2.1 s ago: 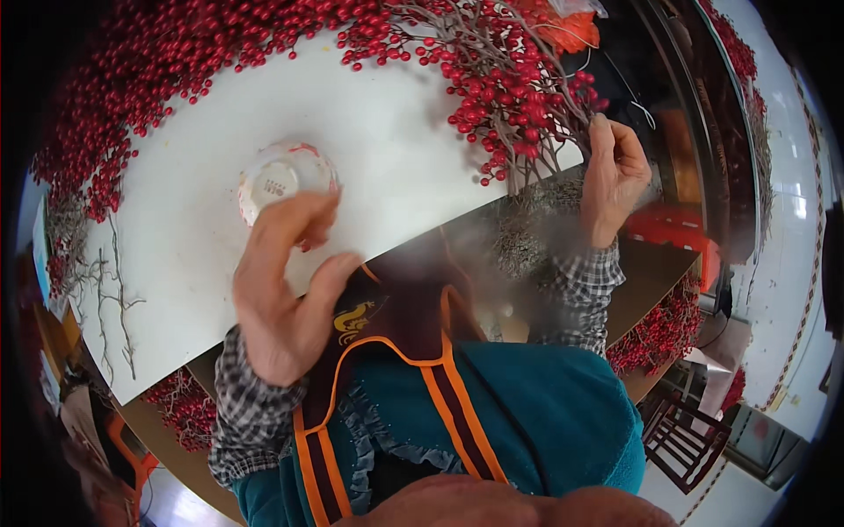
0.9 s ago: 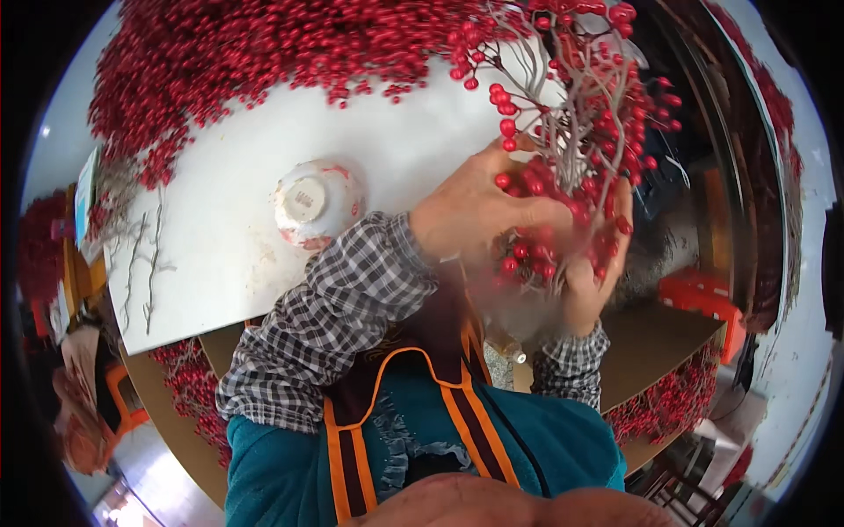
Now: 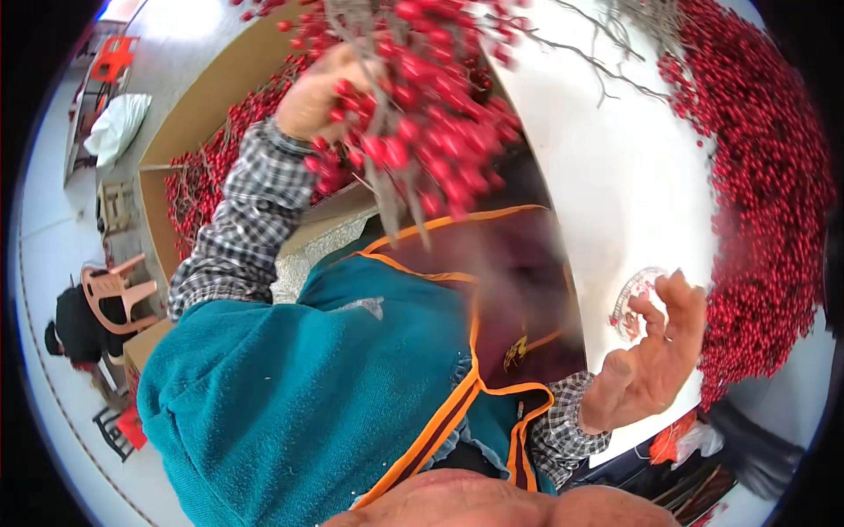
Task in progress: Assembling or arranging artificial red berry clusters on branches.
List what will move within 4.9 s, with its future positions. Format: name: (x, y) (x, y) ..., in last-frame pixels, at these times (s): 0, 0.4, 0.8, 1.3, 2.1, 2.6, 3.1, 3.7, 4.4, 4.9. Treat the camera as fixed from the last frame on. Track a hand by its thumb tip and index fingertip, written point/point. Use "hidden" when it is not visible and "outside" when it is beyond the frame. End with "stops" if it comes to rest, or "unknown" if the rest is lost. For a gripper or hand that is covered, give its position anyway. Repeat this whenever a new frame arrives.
bunch of red berry branches: (415, 105) (335, 124) (334, 115) hidden hidden hidden hidden hidden hidden hidden
gray-brown forked branch: (593, 63) (593, 63) (593, 63) (593, 63) (593, 63) (568, 73) (651, 67) (721, 173) (686, 255) (662, 312)
left hand: (353, 83)/(381, 66) (303, 116)/(291, 117) (284, 108)/(275, 116) (306, 113)/(289, 83) (450, 21)/outside (471, 34)/(479, 21) (537, 33)/(546, 18) (593, 164)/(617, 140) (638, 193)/(641, 190) (641, 286)/(641, 285)
right hand: (611, 351)/(690, 288) (572, 294)/(614, 257) (569, 301)/(603, 267) (570, 354)/(599, 321) (496, 393)/(513, 365) (570, 305)/(592, 274) (607, 216)/(614, 197) (662, 136)/(634, 125) (605, 281)/(613, 249) (606, 323)/(630, 304)

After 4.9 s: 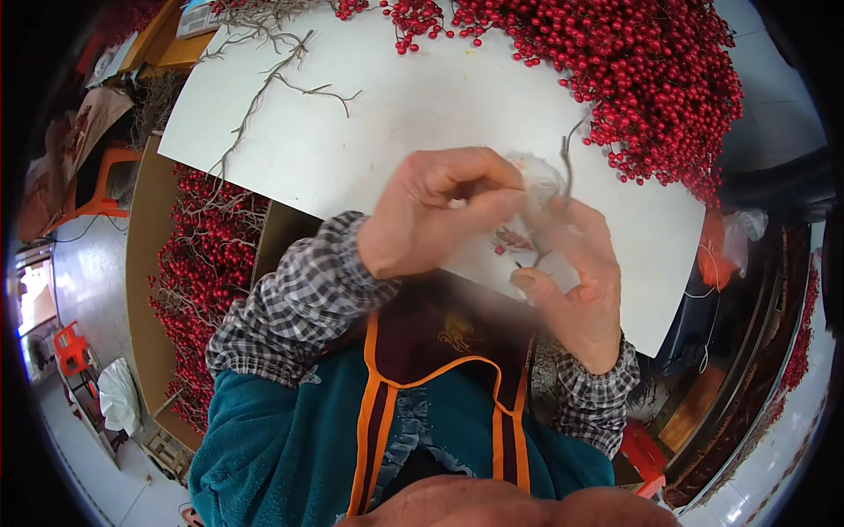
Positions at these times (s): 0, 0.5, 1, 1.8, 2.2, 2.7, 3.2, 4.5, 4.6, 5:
gray-brown forked branch: (561, 211) (618, 234) (622, 241) (589, 218) (552, 210) (578, 218) (558, 216) stops
red berry sprig: hidden hidden (448, 79) (427, 174) (449, 204) (472, 208) (470, 215) (477, 220) stops
left hand: (517, 203)/(522, 202) (387, 17)/(373, 18) (453, 86)/(446, 71) (450, 185)/(449, 163) (472, 218)/(476, 198) (503, 224)/(504, 205) (503, 223)/(510, 203) (512, 230)/(511, 212) stops
right hand: (523, 261)/(540, 225) (587, 242)/(576, 231) (599, 244)/(589, 237) (572, 231)/(577, 234) (559, 230)/(563, 224) (555, 241)/(561, 221) (533, 239)/(539, 222) (534, 238)/(539, 227) stops

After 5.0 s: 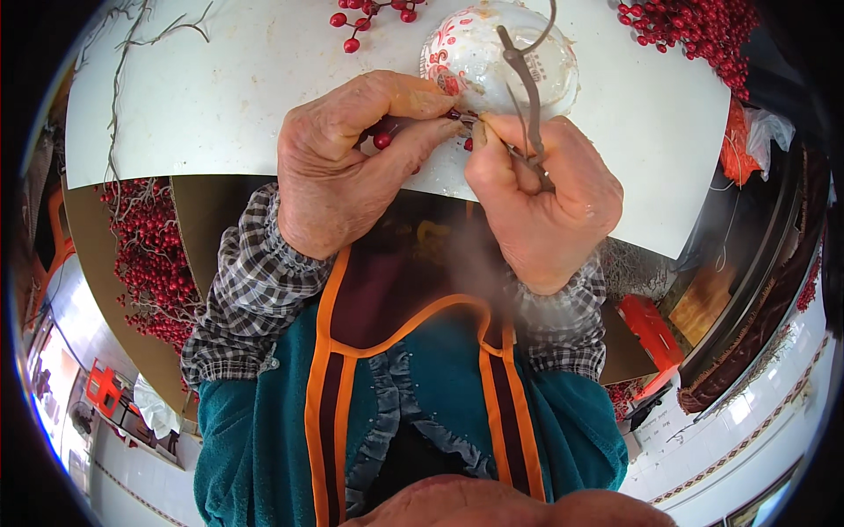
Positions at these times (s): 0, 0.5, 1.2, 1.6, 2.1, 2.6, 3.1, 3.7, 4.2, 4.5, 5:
gray-brown forked branch: (534, 108) (533, 114) (642, 141) (636, 112) (641, 104) (682, 134) (570, 74) (474, 18) (485, 16) (513, 2) (494, 23)
red berry sprig: (392, 133) (397, 143) (544, 61) (556, 16) (556, 19) (717, 40) outside outside outside outside outside
red berry sprig: hidden hidden hidden hidden hidden hidden hidden (337, 27) (345, 12) outside (290, 18)
red berry sprig: (369, 13) (369, 13) (369, 13) outside outside outside (216, 27) (204, 39) (217, 57) (238, 34) (238, 34)
left hand: (449, 133)/(445, 106) (434, 138)/(442, 120) (378, 21)/outside outside unknown
right hand: (486, 141)/(495, 129) (470, 147)/(480, 138) (601, 156)/(613, 133) (630, 138)/(632, 111) (639, 129)/(635, 105) (612, 112)/(655, 59) (466, 52)/(467, 23) (365, 79)/(392, 22) (401, 54)/(398, 2) (440, 19)/outside (393, 72)/(412, 21)

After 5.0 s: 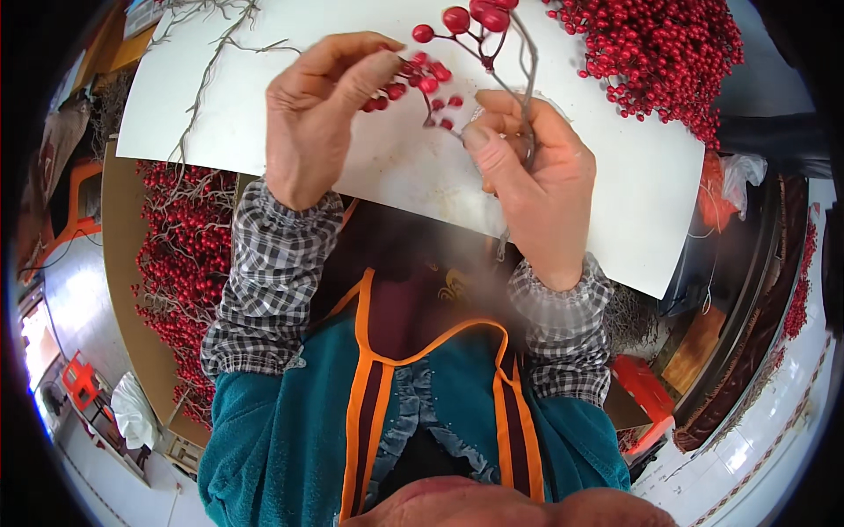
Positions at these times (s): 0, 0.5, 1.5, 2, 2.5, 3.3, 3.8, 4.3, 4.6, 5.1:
gray-brown forked branch: (526, 112) (507, 118) (420, 109) (376, 98) (410, 80) (556, 119) (576, 133) (570, 133) (568, 136) (530, 149)
red berry sprig: (468, 20) (449, 29) (331, 66) (241, 94) (365, 51) (602, 56) hidden hidden hidden hidden
red berry sprig: (402, 82) (306, 116) (378, 138) (315, 127) (347, 151) (389, 128) (383, 177) (434, 194) (441, 188) (454, 195)
red berry sprig: hidden (470, 99) (444, 102) (431, 104) stops
left hand: (381, 61)/(392, 45) (271, 95)/(282, 85) (378, 89)/(395, 85) (296, 79)/(323, 75) (347, 102)/(364, 64) (410, 107)/(399, 81) (402, 167)/(404, 143) (455, 195)/(458, 170) (461, 186)/(460, 163) (478, 188)/(477, 177)
right hand: (467, 135)/(476, 103) (467, 127)/(466, 103) (457, 128)/(444, 96) (442, 129)/(466, 69) (423, 111)/(426, 95) (551, 145)/(544, 112) (570, 170)/(581, 155) (565, 168)/(576, 153) (565, 170)/(577, 160) (513, 186)/(516, 182)

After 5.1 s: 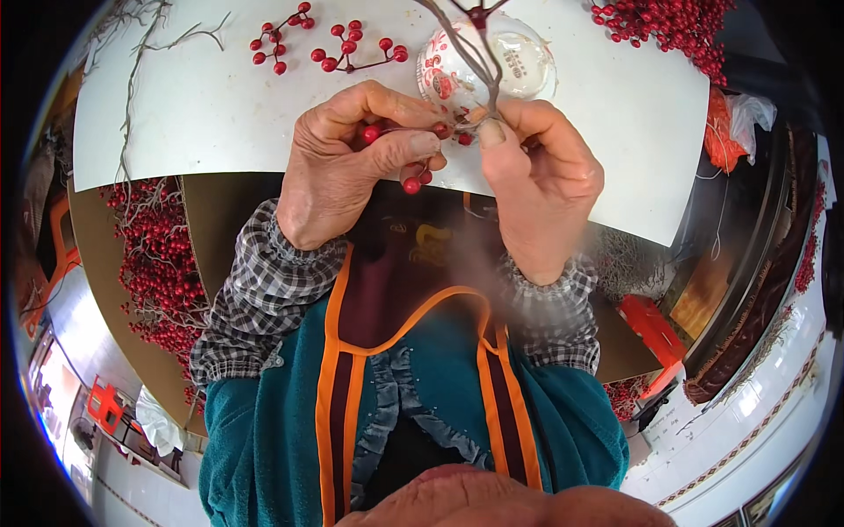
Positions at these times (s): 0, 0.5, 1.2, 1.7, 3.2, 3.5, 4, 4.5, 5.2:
gray-brown forked branch: (493, 82) (488, 91) (467, 100) (472, 87) (604, 84) (598, 59) (619, 63) (686, 106) (527, 46)
red berry sprig: (402, 152) (404, 156) (393, 155) (386, 150) (493, 49) (500, 48) (493, 66) hidden hidden
red berry sprig: (353, 47) (353, 47) (353, 47) (353, 47) (346, 83) (348, 86) (345, 102) (360, 108) (406, 121)
left hand: (430, 138)/(429, 124) (432, 153)/(426, 133) (429, 150)/(429, 137) (422, 142)/(418, 113) (359, 76)/(346, 25) (367, 97)/(367, 49) (341, 107)/(353, 80) (368, 113)/(378, 87) (430, 122)/(440, 104)
right hand: (477, 130)/(480, 125) (470, 138)/(472, 131) (449, 148)/(451, 141) (446, 179)/(489, 89) (620, 130)/(615, 104) (620, 128)/(610, 116) (680, 161)/(661, 136) (677, 157)/(667, 134) (552, 114)/(562, 89)

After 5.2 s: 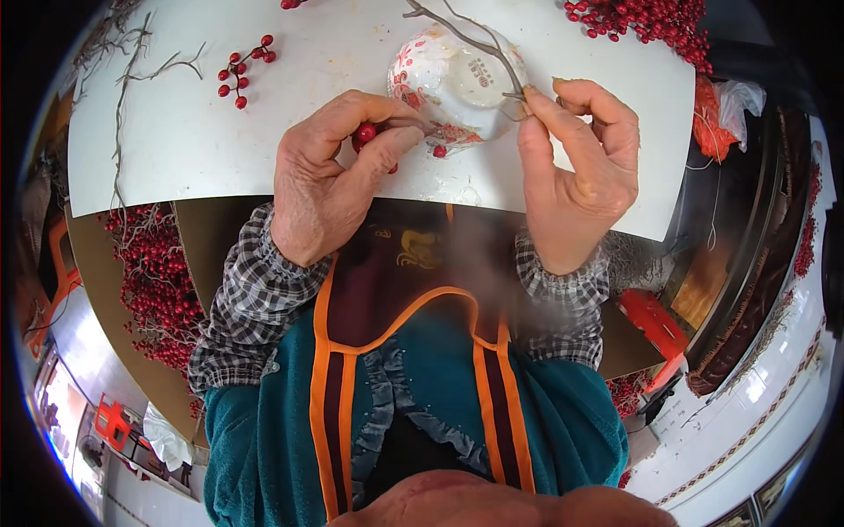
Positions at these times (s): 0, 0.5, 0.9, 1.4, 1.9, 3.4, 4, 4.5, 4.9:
gray-brown forked branch: (494, 53) (489, 56) (423, 75) (425, 75) (423, 81) (512, 33) (467, 35) (479, 31) (431, 59)
red berry sprig: hidden hidden hidden hidden hidden (200, 40) (207, 15) (207, 29) (186, 44)
red berry sprig: hidden hidden hidden hidden hidden (342, 25) (322, 49) (322, 59) (280, 81)
red berry sprig: (380, 138) (384, 129) (389, 127) (386, 128) (384, 131) outside (367, 2) (341, 14) (319, 25)
red berry sprig: (244, 70) (244, 70) (244, 70) (244, 70) (244, 70) (248, 67) (278, 93) (390, 115) (402, 119)
left hand: (403, 137)/(412, 118) (406, 124)/(415, 109) (413, 120)/(424, 103) (412, 125)/(420, 106) (410, 129)/(416, 110) (255, 77)/(246, 54) (266, 115)/(267, 96) (386, 137)/(393, 116) (404, 131)/(408, 110)
right hand: (525, 119)/(532, 94) (517, 126)/(525, 98) (465, 144)/(464, 115) (459, 145)/(460, 120) (453, 153)/(451, 125) (547, 78)/(548, 56) (504, 92)/(520, 69) (512, 92)/(532, 73) (460, 116)/(473, 88)

